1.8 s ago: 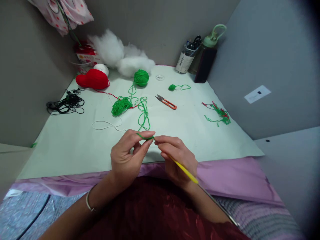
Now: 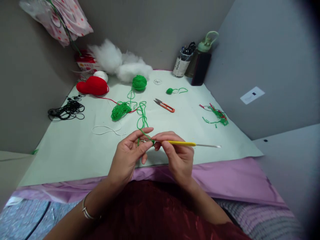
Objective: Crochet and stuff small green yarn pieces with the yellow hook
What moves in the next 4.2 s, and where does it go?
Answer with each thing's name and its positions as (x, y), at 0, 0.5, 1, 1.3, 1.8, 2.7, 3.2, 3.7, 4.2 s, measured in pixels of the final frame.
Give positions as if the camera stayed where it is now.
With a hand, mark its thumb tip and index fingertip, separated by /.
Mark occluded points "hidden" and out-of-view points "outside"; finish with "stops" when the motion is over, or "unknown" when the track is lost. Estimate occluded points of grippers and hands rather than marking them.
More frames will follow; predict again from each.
yellow-handled crochet hook: (181, 143) (180, 141) (188, 137) (189, 151) (182, 166) (180, 148) (180, 141) (189, 137) (192, 141)
right hand: (161, 143)/(154, 140) (165, 139)/(158, 138) (172, 138)/(164, 139) (166, 149)/(158, 146) (161, 153)/(153, 150) (161, 144)/(154, 141) (166, 138)/(159, 139) (173, 138)/(164, 140) (174, 142)/(166, 142)

